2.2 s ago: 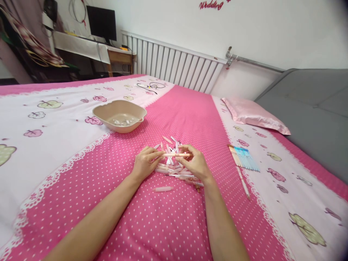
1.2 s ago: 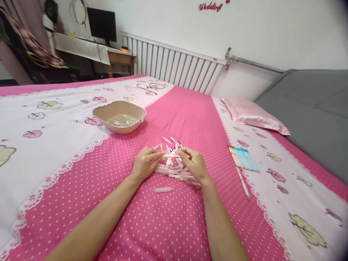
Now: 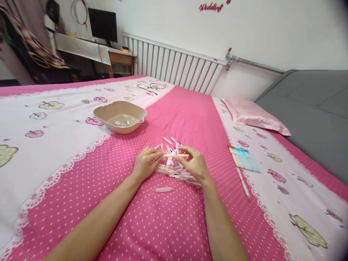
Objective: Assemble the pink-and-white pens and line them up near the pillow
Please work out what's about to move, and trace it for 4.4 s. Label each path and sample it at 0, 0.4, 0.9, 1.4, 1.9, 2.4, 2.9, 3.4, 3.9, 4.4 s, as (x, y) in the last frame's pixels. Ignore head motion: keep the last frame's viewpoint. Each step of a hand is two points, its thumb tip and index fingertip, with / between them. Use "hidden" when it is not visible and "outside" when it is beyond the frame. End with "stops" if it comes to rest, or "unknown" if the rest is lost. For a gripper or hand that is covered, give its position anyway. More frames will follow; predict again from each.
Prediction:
peach-and-white pen: (175, 156) (173, 156) (173, 156) (173, 155) (172, 156) (168, 158) (168, 155) (168, 157) (167, 154) (166, 147)
left hand: (162, 158)/(165, 153) (162, 158)/(165, 153) (162, 158)/(165, 154) (162, 158)/(165, 154) (163, 158)/(163, 156) (160, 157)/(158, 159) (163, 158)/(166, 153) (163, 159)/(163, 157) (161, 156)/(158, 157) (158, 152)/(155, 153)
right hand: (177, 156)/(177, 150) (178, 157)/(176, 155) (177, 156)/(178, 162) (176, 159)/(176, 152) (177, 158)/(175, 156) (175, 158)/(173, 158) (174, 156)/(172, 155) (173, 157)/(171, 158) (177, 154)/(175, 151) (197, 157)/(192, 153)

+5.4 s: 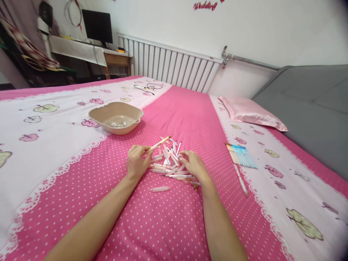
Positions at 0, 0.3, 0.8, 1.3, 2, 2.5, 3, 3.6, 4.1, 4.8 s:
peach-and-white pen: (159, 144) (159, 143) (158, 143) (159, 143) (159, 143) (158, 143) (155, 143) (144, 140) (144, 139) (156, 141)
small brown pen topper: (195, 186) (195, 186) (195, 186) (195, 186) (195, 186) (195, 186) (195, 186) (195, 186) (195, 186) (179, 159)
left hand: (152, 151)/(150, 151) (152, 150)/(150, 151) (152, 150)/(150, 151) (152, 150)/(150, 150) (152, 150)/(150, 150) (151, 150)/(150, 150) (149, 149)/(149, 145) (144, 146)/(144, 143) (145, 146)/(144, 143) (150, 149)/(150, 146)
right hand: (181, 159)/(177, 154) (168, 167)/(165, 162) (179, 162)/(176, 160) (194, 159)/(189, 155) (190, 164)/(184, 157) (184, 186)/(178, 158) (183, 174)/(177, 165) (185, 159)/(184, 149) (196, 188)/(197, 178) (179, 164)/(177, 160)

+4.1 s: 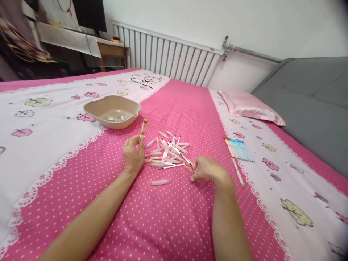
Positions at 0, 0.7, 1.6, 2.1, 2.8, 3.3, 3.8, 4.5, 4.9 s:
peach-and-white pen: (142, 133) (154, 136) (164, 143) (165, 144) (163, 140) (154, 134) (160, 136) (208, 128) (228, 135)
small brown pen topper: (194, 179) (178, 153) (177, 141) (178, 142) (175, 135) (156, 123) (162, 124) (217, 115) (236, 123)
left hand: (143, 141)/(142, 138) (148, 144)/(148, 141) (154, 147)/(155, 145) (154, 147)/(155, 145) (153, 147)/(154, 145) (154, 149)/(154, 145) (158, 151)/(160, 146) (149, 143)/(151, 141) (147, 143)/(150, 143)
right hand: (194, 181)/(196, 172) (178, 158)/(176, 154) (182, 144)/(181, 137) (180, 144)/(180, 138) (176, 145)/(180, 134) (163, 155)/(162, 146) (157, 152)/(159, 150) (201, 138)/(203, 138) (222, 145)/(223, 145)

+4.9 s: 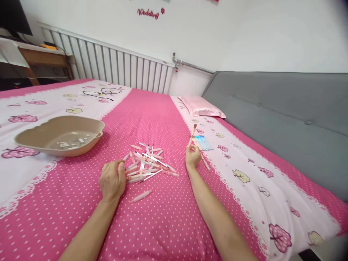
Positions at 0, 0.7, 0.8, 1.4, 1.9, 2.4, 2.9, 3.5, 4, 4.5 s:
peach-and-white pen: (191, 137) (194, 141) (195, 142) (194, 143) stops
small brown pen topper: (195, 126) (191, 135) (192, 135) (191, 137) stops
pile of pink-and-white pen parts: (146, 163) (146, 163) (146, 163) (146, 163) (146, 163) (146, 163) (146, 163) (146, 165) (139, 172) (142, 171)
left hand: (121, 164)/(124, 162) (122, 164)/(125, 163) (123, 164)/(125, 163) (124, 164)/(127, 164) (124, 165)/(127, 166) (124, 165)/(127, 166) (122, 164)/(123, 167) (136, 169)/(133, 161) (137, 171)/(136, 165) (128, 165)/(130, 167)
right hand: (189, 146)/(190, 145) (197, 150)/(198, 148) (197, 150)/(197, 148) (196, 149)/(196, 148) (195, 149)/(196, 148) (195, 147)/(197, 146) (187, 147)/(187, 146) (156, 147)/(155, 143) (134, 160)/(132, 159) (154, 158)/(149, 159)

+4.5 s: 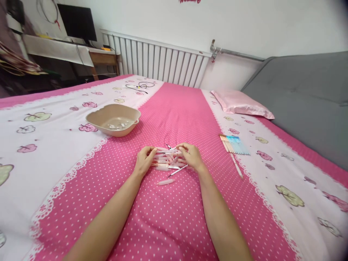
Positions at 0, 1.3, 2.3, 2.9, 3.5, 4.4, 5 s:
white pen refill: hidden (183, 149) (190, 142) (187, 146) (179, 155) (173, 143) (178, 139)
left hand: (156, 149)/(157, 152) (156, 167)/(158, 164) (163, 171)/(164, 170) (158, 167)/(158, 163) (154, 167)/(157, 163) (155, 169)/(158, 163) (161, 167)/(162, 161)
right hand: (181, 148)/(175, 148) (188, 152)/(184, 148) (191, 141)/(188, 140) (190, 139)/(186, 139) (180, 144)/(178, 141) (168, 152)/(170, 139) (171, 148)/(182, 129)

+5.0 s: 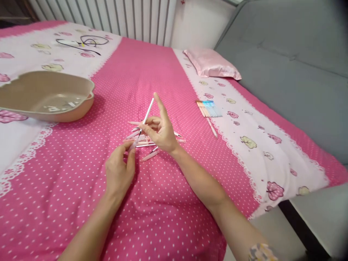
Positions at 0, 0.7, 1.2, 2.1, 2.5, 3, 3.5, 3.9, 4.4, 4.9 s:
white pen refill: (147, 113) (143, 118) (140, 124) (124, 135) (120, 135) (120, 134) (119, 135) (121, 135) (123, 136) (124, 136)
translucent pink pen front barrel: (133, 146) (133, 148) (135, 149) (122, 146) (119, 146) (119, 146) (118, 146) (119, 146) (121, 146) (122, 147)
translucent pink pen rear barrel: hidden hidden hidden hidden hidden hidden hidden (153, 136) (148, 132) (158, 125)
left hand: (135, 149)/(136, 143) (134, 152)/(137, 146) (135, 154)/(138, 147) (124, 151)/(126, 144) (121, 150)/(123, 144) (121, 150)/(122, 144) (120, 150)/(122, 144) (121, 151)/(123, 144) stops
right hand: (140, 125)/(150, 98) (137, 132)/(149, 101) (135, 136)/(144, 106) (149, 125)/(150, 106) (163, 128)/(158, 121) (159, 130)/(156, 132) (160, 140)/(152, 140) (153, 145)/(148, 145) (146, 136)/(143, 133) (148, 129)/(152, 125)

